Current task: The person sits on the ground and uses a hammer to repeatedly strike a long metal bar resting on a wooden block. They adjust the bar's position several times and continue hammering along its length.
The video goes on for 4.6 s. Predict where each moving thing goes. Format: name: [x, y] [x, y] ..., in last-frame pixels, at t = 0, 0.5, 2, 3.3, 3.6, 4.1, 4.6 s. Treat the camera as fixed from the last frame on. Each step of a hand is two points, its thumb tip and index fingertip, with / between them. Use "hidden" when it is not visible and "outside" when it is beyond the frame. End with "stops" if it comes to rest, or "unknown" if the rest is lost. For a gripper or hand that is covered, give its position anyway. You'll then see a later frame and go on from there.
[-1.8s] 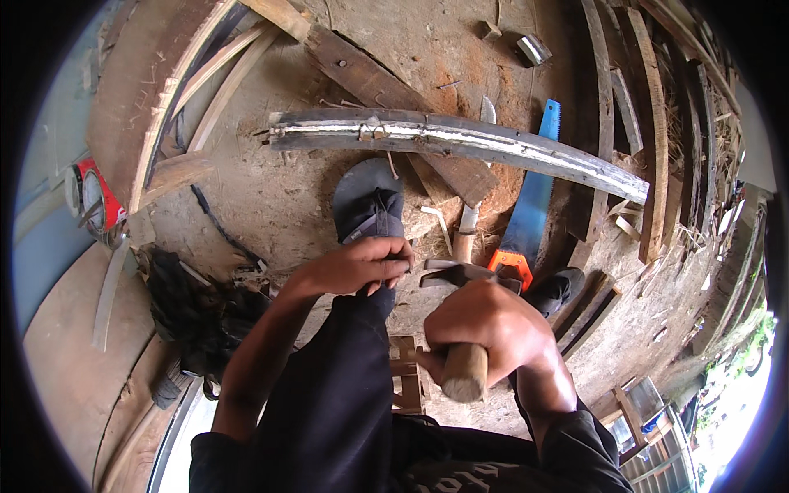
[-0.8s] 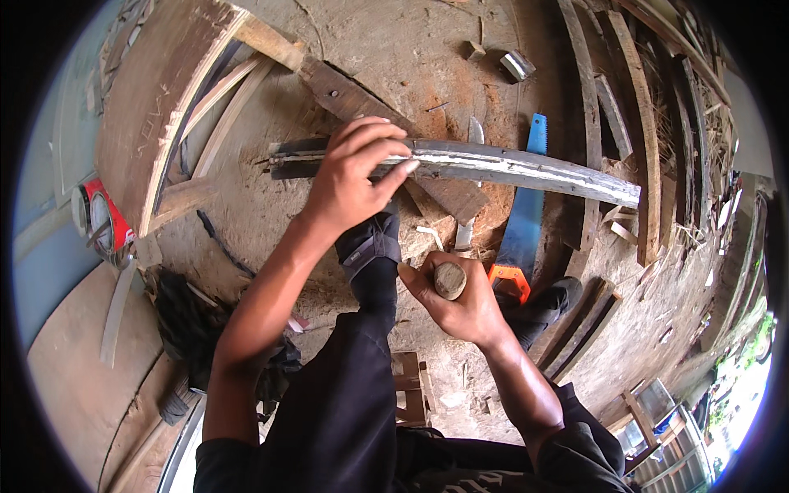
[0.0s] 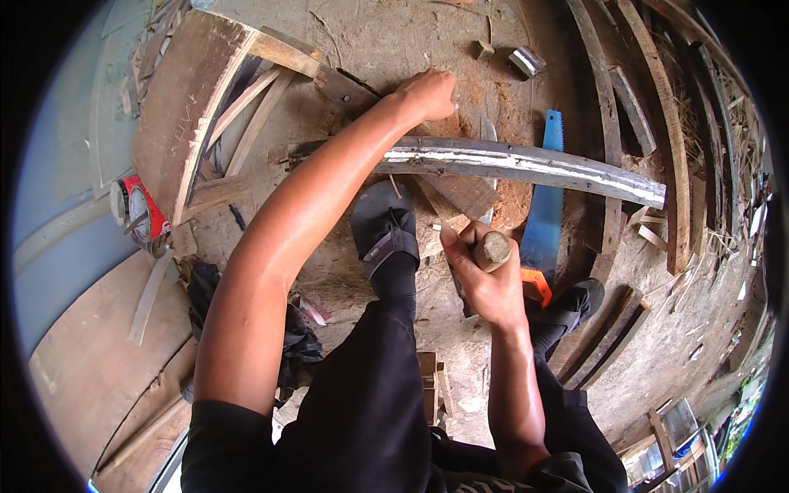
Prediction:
claw hammer with wooden handle: [486, 255] [493, 255] [510, 250] [470, 236] [484, 225] [403, 140] [384, 134]
small metal nail: [455, 104] [441, 81] [407, 140] [417, 144] [412, 143] [421, 135] [425, 133]
left hand: [453, 107]/[443, 99] [437, 89]/[432, 90] [403, 136]/[405, 136] [411, 142]/[409, 144] [415, 144]/[411, 146] [421, 138]/[418, 134] [425, 137]/[422, 137]
right hand: [444, 241]/[456, 258] [453, 238]/[469, 259] [495, 209]/[503, 242] [492, 302]/[477, 252] [473, 280]/[495, 239] [435, 195]/[421, 120] [422, 191]/[400, 122]

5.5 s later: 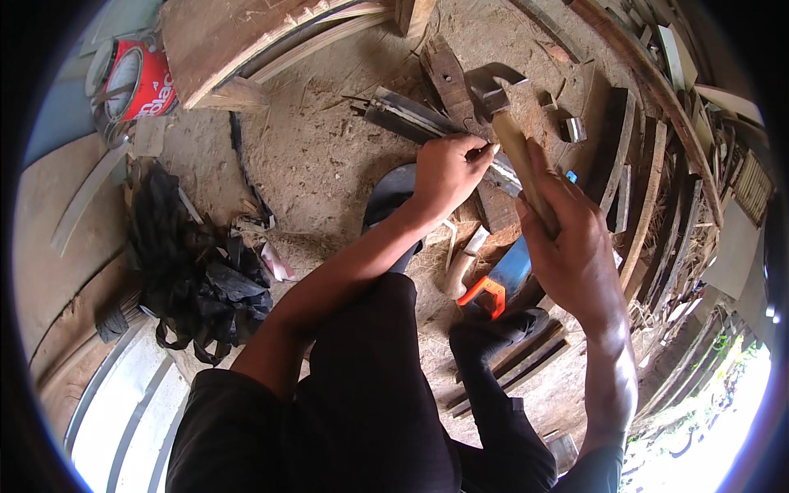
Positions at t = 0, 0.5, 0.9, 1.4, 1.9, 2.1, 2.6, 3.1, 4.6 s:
claw hammer with wooden handle: [517, 150] [506, 146] [520, 141] [509, 146] [494, 146] [512, 139] [516, 163] [509, 160] [551, 182]
left hand: [494, 152]/[485, 149] [492, 153]/[484, 149] [455, 156]/[448, 122] [431, 157]/[439, 106] [429, 151]/[441, 110] [427, 149]/[442, 108] [429, 150]/[443, 113] [436, 151]/[450, 114] [439, 152]/[457, 114]
right hand: [531, 211]/[527, 151] [520, 205]/[520, 155] [543, 203]/[542, 157] [532, 203]/[526, 144] [528, 205]/[515, 146] [536, 204]/[531, 147] [540, 217]/[530, 160] [535, 218]/[527, 159] [536, 225]/[549, 201]

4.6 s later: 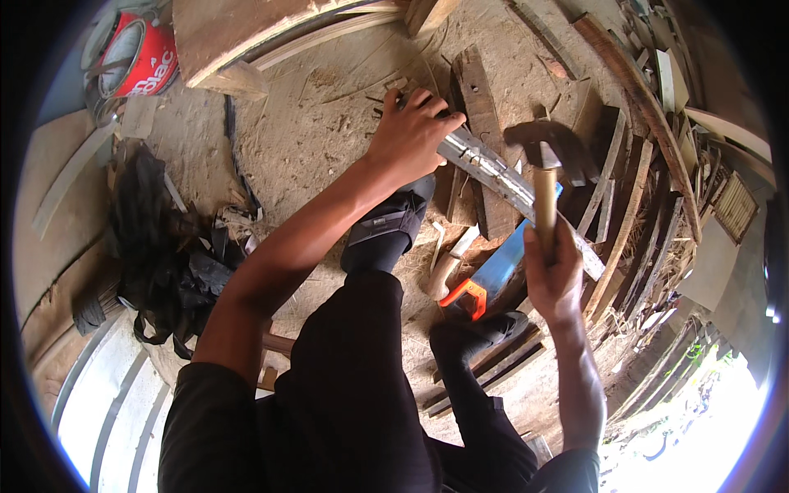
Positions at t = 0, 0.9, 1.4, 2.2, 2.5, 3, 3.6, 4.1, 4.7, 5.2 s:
claw hammer with wooden handle: [545, 191] [545, 215] [540, 232] [520, 235] [517, 234] [526, 232] [555, 175] [544, 163] [539, 176] [534, 194]
long wooden bar with silvery edge: [493, 170] [513, 176] [533, 187] [536, 191] [543, 193] [540, 191] [517, 182] [509, 177] stops
left hand: [435, 153]/[457, 118] [429, 158]/[448, 116] [474, 172]/[480, 140] [512, 165]/[510, 157] [480, 162]/[483, 142] [484, 158]/[484, 150] [430, 168]/[437, 109] [429, 160]/[423, 118] [429, 158]/[420, 119] [426, 161]/[416, 118]
right hand: [528, 230]/[541, 209] [517, 239]/[514, 223] [523, 252]/[511, 248] [500, 248]/[505, 242] [496, 246]/[503, 243] [514, 249]/[501, 238] [554, 224]/[568, 174] [548, 216]/[559, 169] [537, 244]/[552, 193] [523, 257]/[547, 208]

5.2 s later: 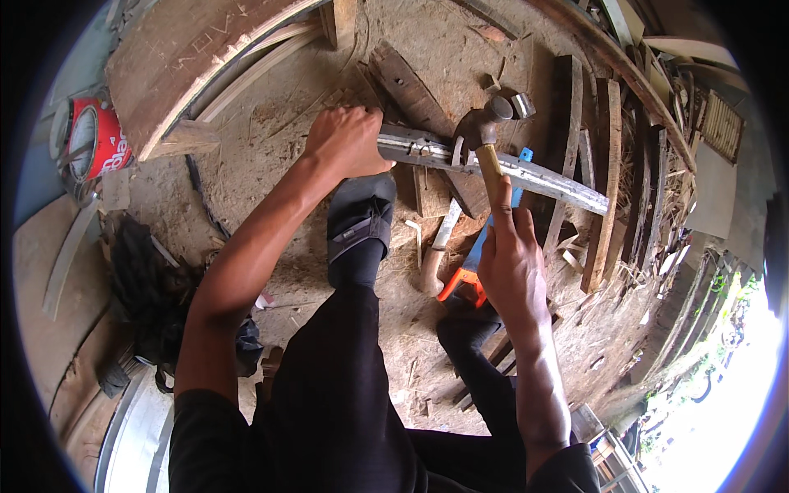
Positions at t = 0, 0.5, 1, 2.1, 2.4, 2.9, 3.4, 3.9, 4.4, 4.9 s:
claw hammer with wooden handle: [492, 168] [509, 168] [493, 141] [498, 167] [500, 151] [479, 140] [491, 143] [495, 212] [499, 256] [472, 274]
long wooden bar with silvery edge: [461, 158] [467, 156] [469, 158] [471, 160] [469, 160] [459, 158] [468, 164] [473, 197] [485, 206] [498, 206]
left hand: [383, 163]/[363, 125] [381, 163]/[362, 124] [383, 165]/[361, 128] [378, 160]/[360, 128] [381, 162]/[362, 126] [369, 118]/[358, 107] [365, 154]/[346, 147] [363, 231]/[362, 212] [371, 259]/[379, 235] [394, 225]/[375, 252]
right hand: [498, 235]/[509, 178] [507, 218]/[525, 181] [504, 195]/[507, 152] [514, 210]/[523, 175] [544, 185]/[529, 146] [512, 143]/[505, 115] [558, 131]/[534, 129] [532, 215]/[535, 231] [535, 269]/[522, 274] [478, 309]/[474, 310]

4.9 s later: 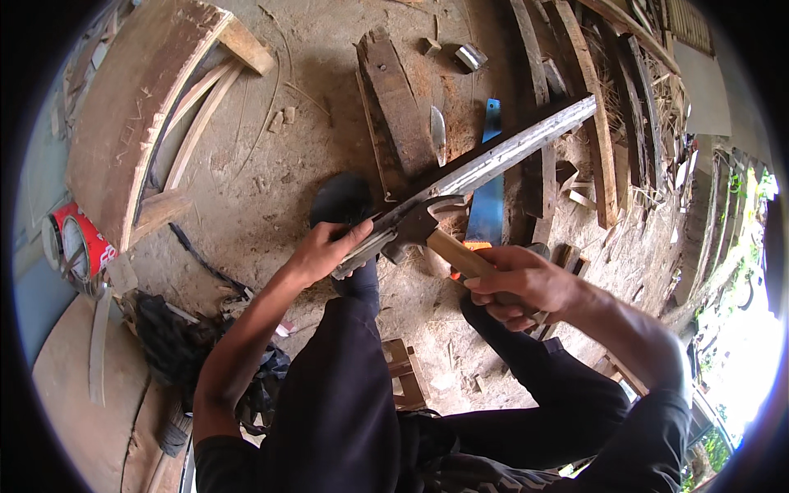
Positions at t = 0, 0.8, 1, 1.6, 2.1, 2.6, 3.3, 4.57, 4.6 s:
claw hammer with wooden handle: [459, 255] [474, 254] [474, 239] [468, 253] [468, 257] [486, 240] [479, 250] [490, 259] [491, 258]
left hand: [371, 227]/[366, 256] [373, 240]/[367, 244] [365, 233]/[361, 252] [364, 234]/[358, 249] [365, 230]/[356, 250] [376, 241]/[361, 254] [380, 237]/[362, 250] [367, 283]/[364, 275] [366, 280]/[363, 273]
right hand: [473, 290]/[473, 291] [502, 272]/[491, 274] [501, 249]/[490, 259] [485, 273]/[483, 279] [484, 283]/[487, 273] [532, 269]/[531, 273] [497, 279]/[503, 270] [501, 298]/[506, 252] [503, 297]/[507, 251]

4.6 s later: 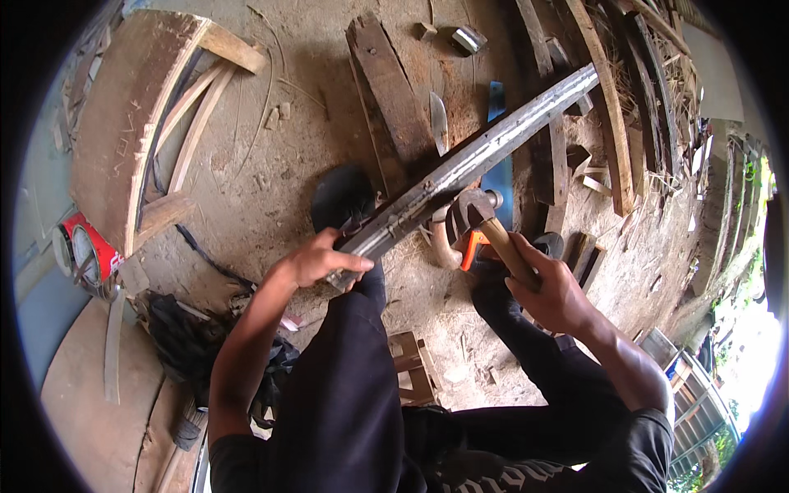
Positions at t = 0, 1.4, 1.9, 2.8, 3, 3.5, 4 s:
claw hammer with wooden handle: [499, 242] [494, 239] [482, 251] [469, 239] [463, 236] [469, 233] [470, 232]
long wooden bar with silvery edge: [469, 163] [475, 160] [477, 162] [468, 153] [466, 148] stops
left hand: [369, 265]/[367, 259] [367, 253]/[348, 237] [369, 257]/[350, 222] [361, 237]/[349, 217] [358, 238]/[346, 220] [357, 239]/[347, 221] [336, 241]/[339, 233]
right hand: [511, 282]/[516, 233] [496, 279]/[506, 228] [476, 287]/[490, 255] [483, 263]/[469, 243] [469, 268]/[458, 239] [478, 276]/[463, 226] [484, 280]/[466, 220]

